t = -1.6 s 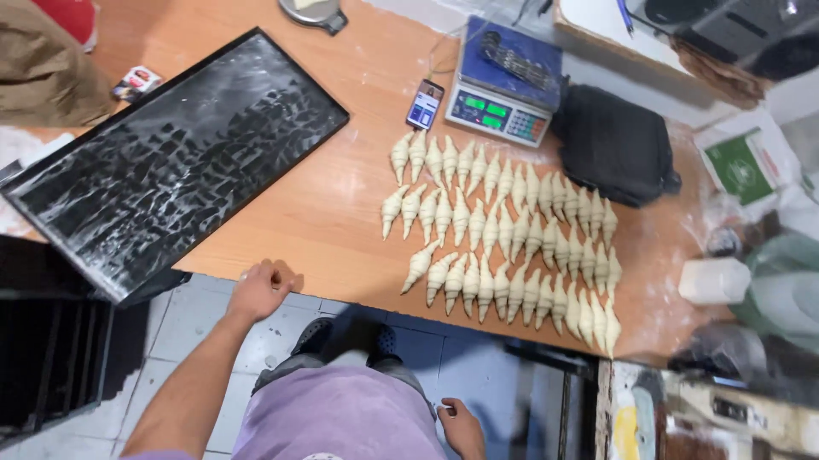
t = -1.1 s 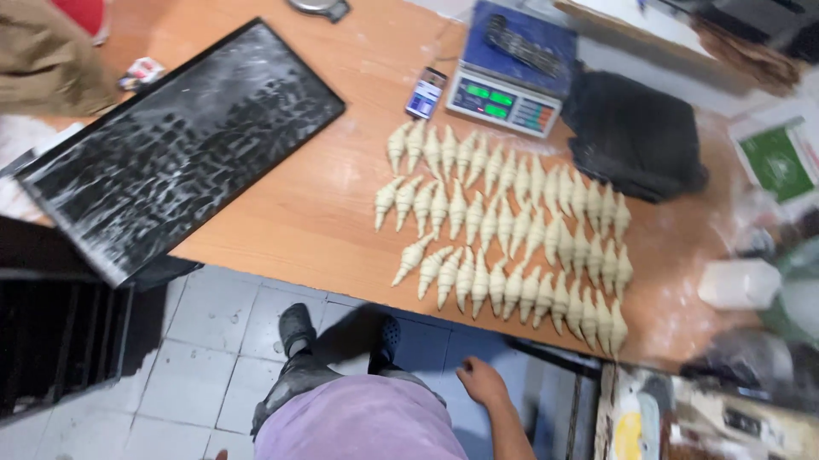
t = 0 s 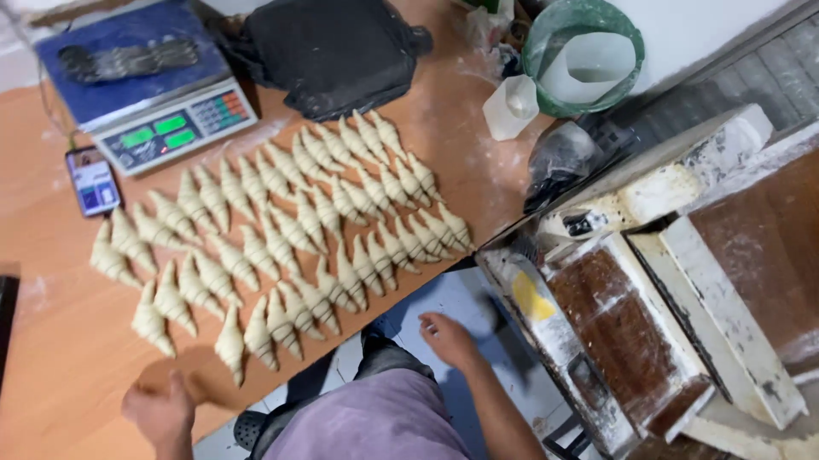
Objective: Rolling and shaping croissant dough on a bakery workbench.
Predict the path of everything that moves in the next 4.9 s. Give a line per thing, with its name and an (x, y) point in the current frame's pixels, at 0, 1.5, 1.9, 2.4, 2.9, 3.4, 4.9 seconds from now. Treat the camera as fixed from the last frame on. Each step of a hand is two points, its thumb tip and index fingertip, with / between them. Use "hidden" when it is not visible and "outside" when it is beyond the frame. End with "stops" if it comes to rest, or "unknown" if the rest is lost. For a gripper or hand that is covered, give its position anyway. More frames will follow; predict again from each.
bunch of three raw croissants: (133, 240) (132, 241) (130, 237) (122, 243) (416, 154) (467, 78) (468, 81)
left hand: (178, 371)/(137, 384) (116, 239)/(75, 254) (143, 238)/(117, 248) (111, 238)/(115, 233) (416, 140)/(409, 140) (471, 80)/(454, 75) (462, 86)/(463, 63)
right hand: (421, 331)/(422, 317) (256, 150)/(249, 136) (140, 234)/(134, 202) (135, 234)/(135, 210) (426, 149)/(427, 136) (483, 82)/(483, 53) (485, 84)/(489, 68)

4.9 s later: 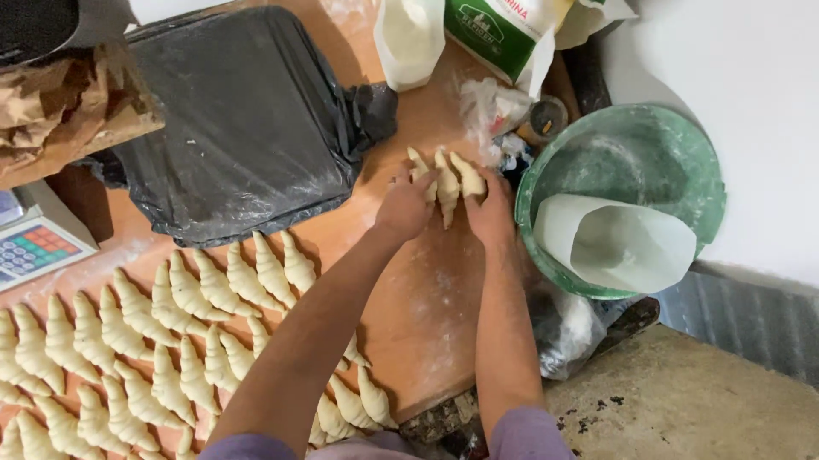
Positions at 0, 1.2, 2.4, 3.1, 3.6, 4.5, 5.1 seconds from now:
bunch of three raw croissants: (10, 351) (10, 351) (128, 334) (386, 196) stops
bunch of three raw croissants: (90, 335) (90, 335) (90, 335) (90, 335) (90, 335) (78, 326) (61, 337)
left hand: (427, 203)/(436, 168) outside (102, 373)/(110, 342) (375, 214)/(360, 179) (340, 271)/(334, 245) (65, 348)/(58, 330) (56, 356)/(56, 332)
right hand: (468, 193)/(482, 167) (65, 418)/(39, 388) (171, 337)/(167, 302) (401, 219)/(406, 186) (376, 236)/(386, 208) (93, 354)/(63, 320) (86, 351)/(57, 316)

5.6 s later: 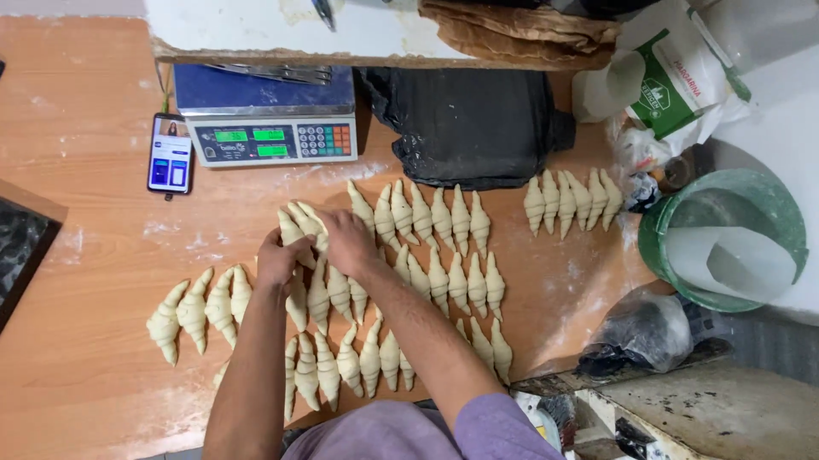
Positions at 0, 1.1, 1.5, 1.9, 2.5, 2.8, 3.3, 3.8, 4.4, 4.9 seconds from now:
bunch of three raw croissants: (303, 227) (504, 216) stops
bunch of five raw croissants: (220, 307) (220, 307) (220, 307) (220, 307) (220, 307) (225, 307) (233, 304) (228, 312) (469, 296) (577, 268)
left hand: (310, 239)/(299, 228) (512, 226)/(487, 202) (509, 229)/(501, 206) (512, 235)/(515, 211) (358, 284)/(347, 265) (178, 317)/(139, 323) (211, 322)/(194, 309) (186, 327)/(194, 302) (460, 307)/(457, 295) (594, 266)/(582, 260)
right hand: (335, 247)/(319, 211) (536, 220)/(545, 201) (531, 227)/(537, 201) (526, 226)/(533, 205) (462, 249)/(468, 224) (310, 322)/(308, 292) (247, 318)/(265, 288) (232, 314)/(269, 285) (502, 302)/(498, 276) (599, 274)/(594, 267)

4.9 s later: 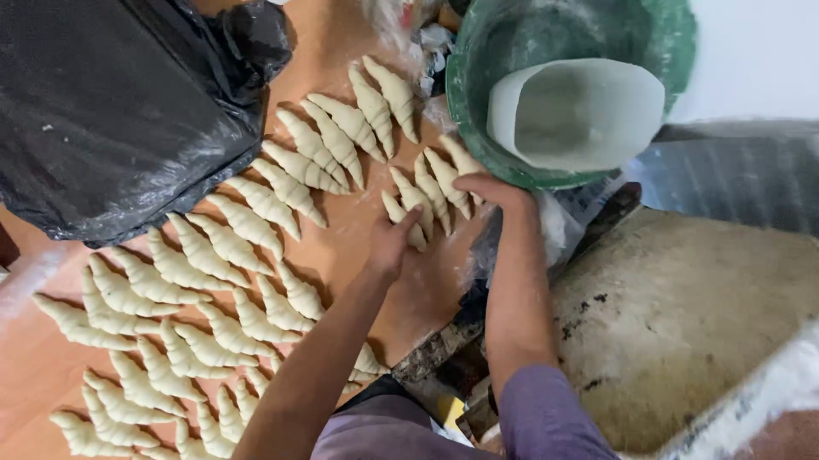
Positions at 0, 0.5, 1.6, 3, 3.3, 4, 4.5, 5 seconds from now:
bunch of four raw croissants: (132, 394) (132, 394) (132, 394) (128, 404) (139, 417) (353, 253) (346, 264) (354, 250)
left hand: (416, 208)/(411, 197) (419, 196)/(397, 190) (405, 243)/(386, 213) (104, 444)/(101, 426) outside/(109, 427) (346, 278)/(303, 261) (329, 320)/(313, 294) (327, 323)/(323, 298)
right hand: (459, 186)/(461, 169) (445, 171)/(453, 145) (428, 224)/(418, 210) (119, 424)/(146, 364) (146, 432)/(158, 369) (355, 269)/(355, 215) (368, 278)/(368, 250) (353, 293)/(347, 271)

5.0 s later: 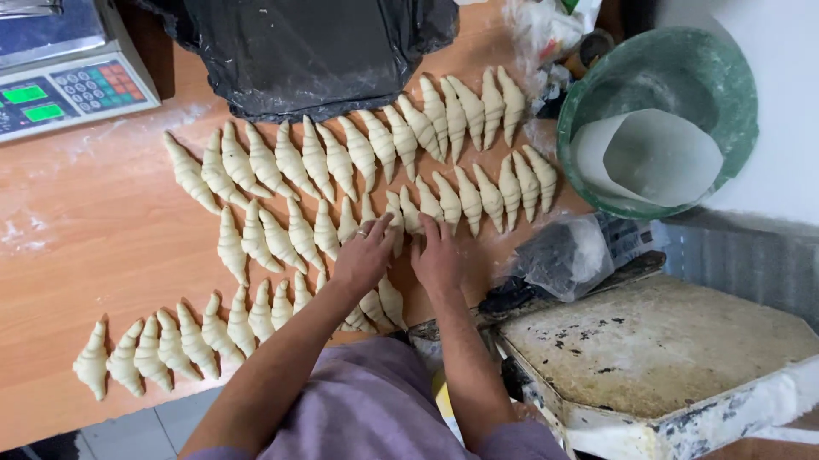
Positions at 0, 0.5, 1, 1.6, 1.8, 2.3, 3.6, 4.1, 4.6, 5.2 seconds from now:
bunch of six raw croissants: (161, 348) (161, 348) (171, 336) (162, 336) (167, 336) (165, 346) (491, 261) (449, 262) (451, 273) (450, 270)
crumpled clear and black plastic bag: (563, 257) (563, 257) (563, 257) (563, 257) (563, 257) (563, 257) (563, 257) (563, 257) (563, 257) (587, 245)
left hand: (387, 251)/(392, 229) (381, 263)/(392, 245) (88, 376)/(54, 371) (111, 370)/(97, 357) (121, 362)/(125, 350) (108, 377)/(123, 356) (470, 271)/(474, 268) (426, 286)/(413, 269) (420, 297)/(402, 258) (416, 310)/(422, 296)
right hand: (418, 236)/(422, 214) (413, 242)/(423, 216) (356, 272)/(377, 236) (176, 361)/(196, 331) (192, 348)/(201, 328) (156, 368)/(180, 336) (508, 255)/(508, 234) (465, 268)/(465, 244) (472, 272)/(489, 237) (507, 247)/(517, 235)

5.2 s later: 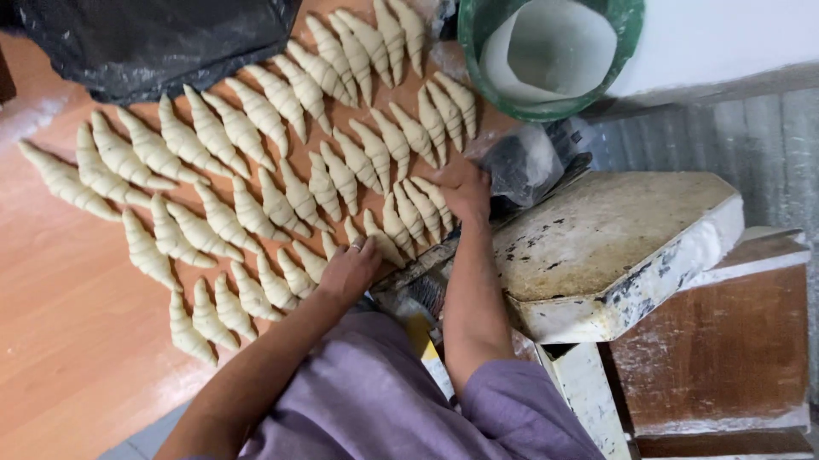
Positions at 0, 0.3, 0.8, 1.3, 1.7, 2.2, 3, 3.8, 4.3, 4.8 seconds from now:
bunch of four raw croissants: (223, 313) (223, 313) (216, 306) (218, 312) (220, 314) (190, 340) (479, 185) (469, 173) (469, 179) (474, 199)
crumpled clear and black plastic bag: (522, 164) (578, 150) stops
left hand: (372, 268)/(375, 253) (345, 278)/(352, 258) (191, 331)/(168, 331) (213, 335)/(198, 330) (214, 334)/(214, 317) (180, 365)/(182, 342) (471, 187)/(466, 176) (473, 187)/(452, 170) (435, 211)/(440, 188) (210, 414)/(208, 396)
right hand: (448, 186)/(456, 172) (505, 155)/(543, 145) (504, 134)/(513, 139) (248, 316)/(252, 279) (225, 323)/(233, 292) (200, 351)/(195, 305) (492, 162)/(482, 164) (484, 166)/(485, 138) (484, 164)/(483, 141) (429, 161)/(449, 141)

